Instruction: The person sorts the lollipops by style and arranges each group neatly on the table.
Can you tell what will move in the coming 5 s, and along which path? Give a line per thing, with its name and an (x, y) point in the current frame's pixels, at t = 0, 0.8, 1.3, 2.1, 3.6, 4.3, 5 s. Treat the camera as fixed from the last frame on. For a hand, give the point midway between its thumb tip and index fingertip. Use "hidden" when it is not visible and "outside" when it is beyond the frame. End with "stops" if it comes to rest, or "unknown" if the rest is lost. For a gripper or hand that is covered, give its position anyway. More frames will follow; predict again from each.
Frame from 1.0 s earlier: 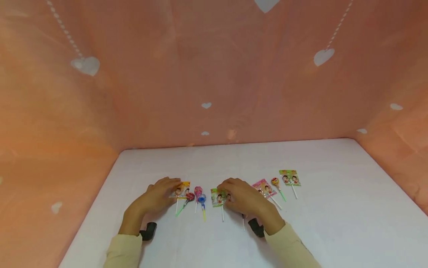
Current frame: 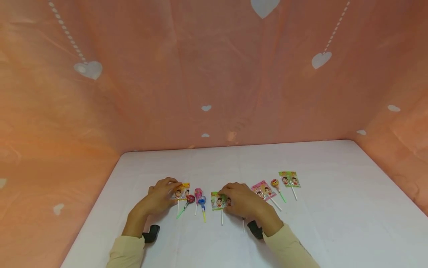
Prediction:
orange flat-wrapped lollipop: (181, 191) (180, 191) (181, 192) (177, 187) (189, 173) (194, 168) (193, 169)
left hand: (177, 193) (176, 192) (177, 193) (174, 188) (185, 172) (190, 168) (191, 169)

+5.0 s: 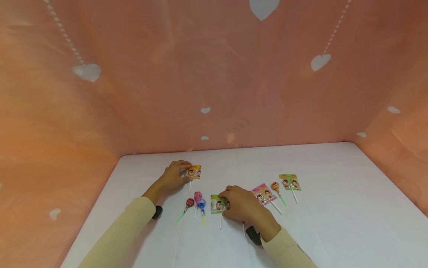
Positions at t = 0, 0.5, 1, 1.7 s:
right hand: (219, 206) (218, 206) (218, 204) (217, 196)

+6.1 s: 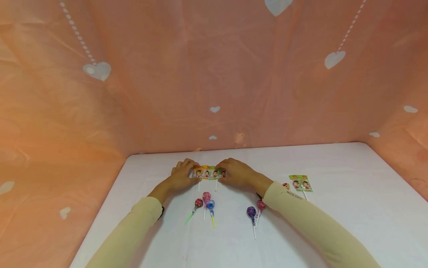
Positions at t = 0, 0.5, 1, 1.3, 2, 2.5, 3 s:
right hand: (214, 175) (215, 175) (214, 175) (214, 174) (215, 174) (215, 174) (217, 164)

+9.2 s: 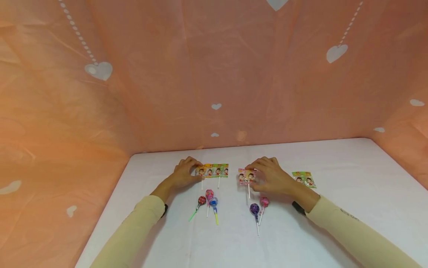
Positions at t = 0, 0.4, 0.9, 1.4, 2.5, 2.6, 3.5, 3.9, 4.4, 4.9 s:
pink flat-wrapped lollipop: (247, 176) (246, 176) (244, 174) (242, 173) (238, 171) stops
right hand: (246, 177) (245, 176) (242, 174) (240, 173) (235, 171) stops

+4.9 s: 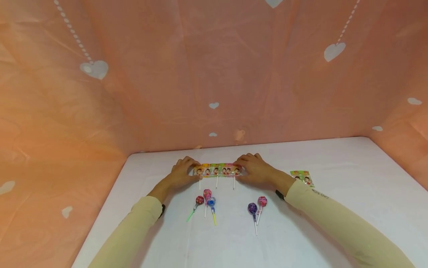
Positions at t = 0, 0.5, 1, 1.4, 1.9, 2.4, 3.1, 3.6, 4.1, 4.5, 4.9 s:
right hand: (232, 172) (235, 170) (254, 182) (281, 177) (304, 175) (302, 180) (301, 182) (302, 181) (303, 178) (299, 179) (293, 179)

